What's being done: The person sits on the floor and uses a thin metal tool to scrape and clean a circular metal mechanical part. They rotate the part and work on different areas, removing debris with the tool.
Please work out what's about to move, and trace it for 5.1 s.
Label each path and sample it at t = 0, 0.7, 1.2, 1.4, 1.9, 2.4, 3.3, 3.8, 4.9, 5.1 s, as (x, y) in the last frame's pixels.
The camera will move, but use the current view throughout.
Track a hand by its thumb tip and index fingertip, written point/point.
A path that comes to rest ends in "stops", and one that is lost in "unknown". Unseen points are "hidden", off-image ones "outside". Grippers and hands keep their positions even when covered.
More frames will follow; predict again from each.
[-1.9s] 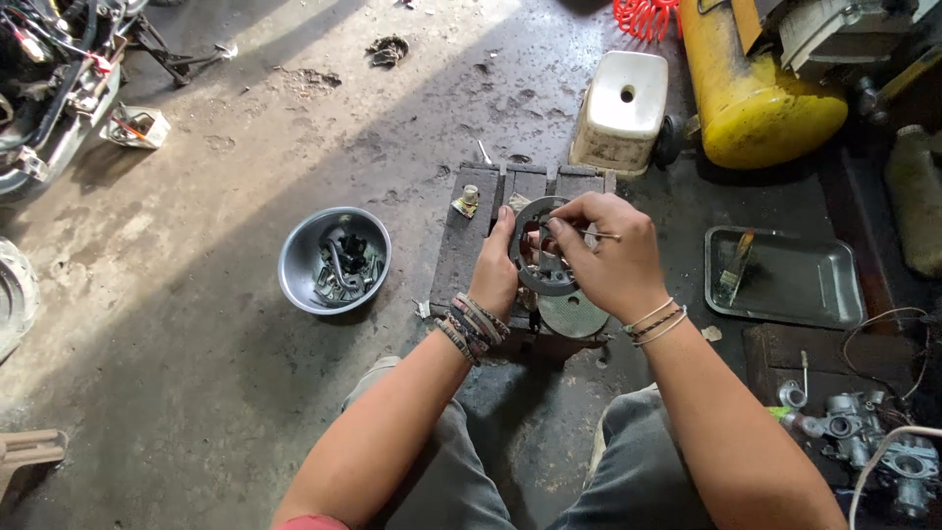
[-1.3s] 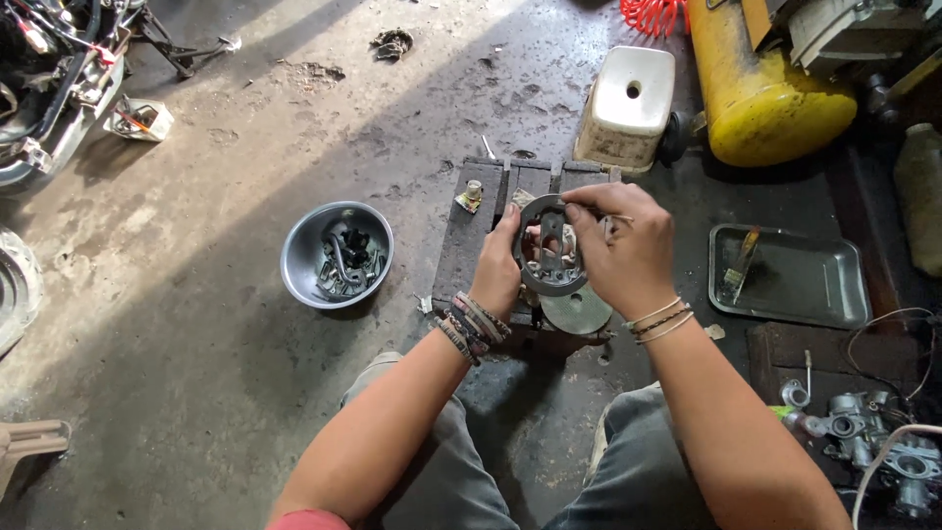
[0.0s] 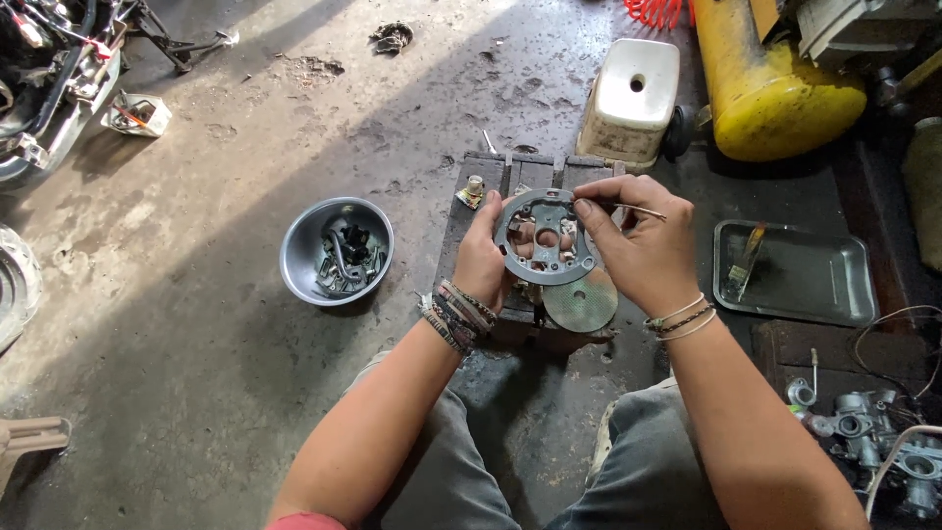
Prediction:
circular metal plate with cutouts: (546, 237) (550, 247) (556, 253) (557, 254) (561, 251) (556, 250) (557, 268) (557, 267) (545, 266) (548, 269)
thin metal scraping tool: (627, 208) (619, 207) (623, 204) (614, 208) (629, 205) (613, 207) (611, 209) (593, 219) (586, 223) (595, 222)
left hand: (497, 190)/(535, 196) (517, 203)/(554, 212) (519, 206)/(552, 212) (514, 207)/(544, 213) (518, 207)/(548, 211) (517, 208)/(547, 208) (518, 219)/(537, 210) (515, 210)/(547, 216) (503, 205)/(543, 228) (513, 200)/(553, 224)
right hand: (580, 202)/(577, 197) (571, 212)/(577, 207) (573, 205)/(574, 206) (569, 207)/(569, 206) (576, 202)/(573, 206) (575, 193)/(573, 200) (578, 205)/(585, 219) (565, 211)/(569, 222) (551, 217)/(555, 222) (558, 214)/(560, 220)

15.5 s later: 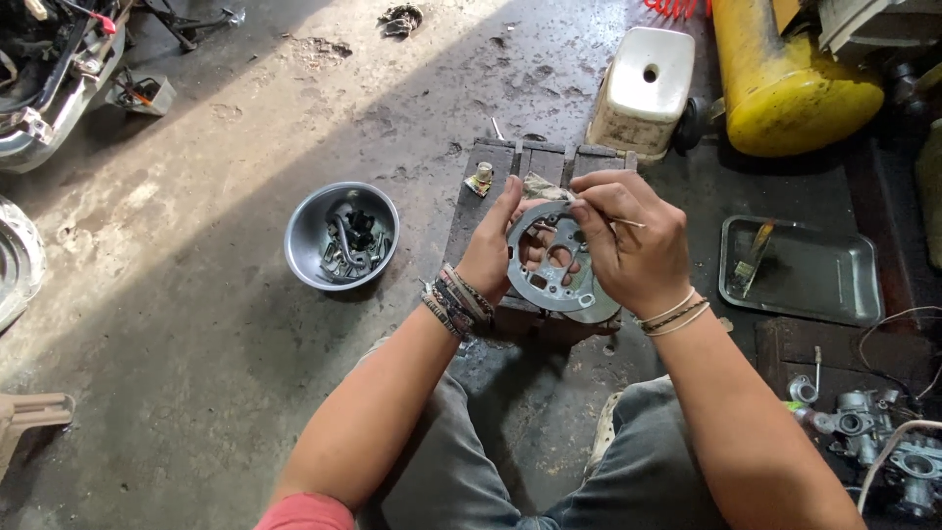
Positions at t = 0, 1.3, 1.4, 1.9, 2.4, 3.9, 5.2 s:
thin metal scraping tool: (611, 219) (600, 230) (595, 225) (615, 214) (615, 221) (609, 227) (577, 217)
left hand: (519, 173)/(571, 214) (519, 184)/(567, 202) (523, 186)/(569, 204) (517, 182)/(572, 200) (513, 179)/(581, 199) (521, 177)/(583, 205) (541, 190)/(563, 209)
right hand: (576, 197)/(575, 206) (556, 212)/(578, 222) (559, 210)/(575, 219) (569, 217)/(577, 211) (572, 218)/(581, 218) (573, 210)/(598, 230) (595, 232)/(594, 212)

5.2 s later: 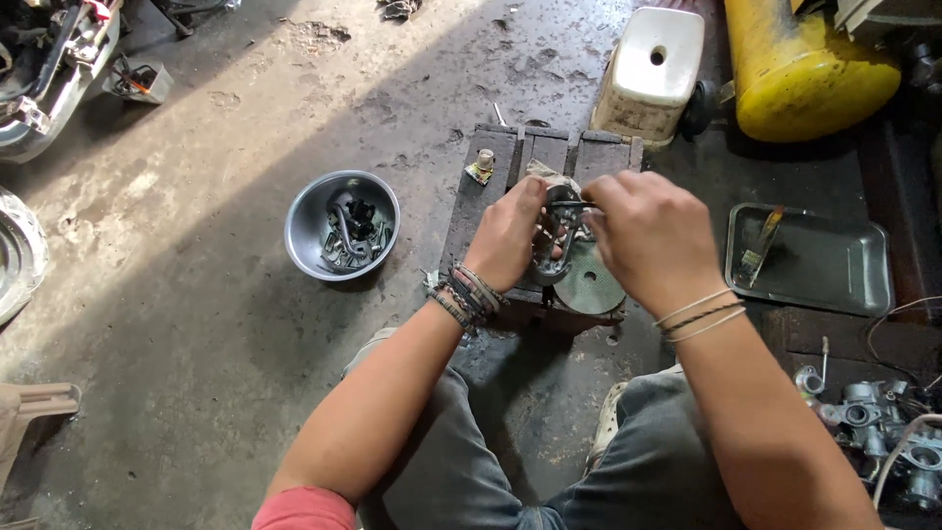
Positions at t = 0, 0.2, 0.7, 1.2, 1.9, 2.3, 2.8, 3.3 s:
circular metal plate with cutouts: (555, 236) (555, 236) (565, 220) (562, 217) (561, 213) (559, 217) (552, 227) (560, 223)
left hand: (542, 176)/(565, 196) (547, 186)/(566, 196) (562, 188)/(569, 177) (568, 199)/(571, 177) (572, 198)/(571, 177) (551, 194)/(558, 183) (552, 184)/(564, 187) (564, 198)/(570, 210)
right hand: (598, 220)/(598, 199) (585, 219)/(588, 220) (584, 217)/(581, 204) (580, 209)/(567, 220) (579, 208)/(571, 212) (568, 210)/(562, 203) (579, 210)/(578, 203) (579, 215)/(584, 212)

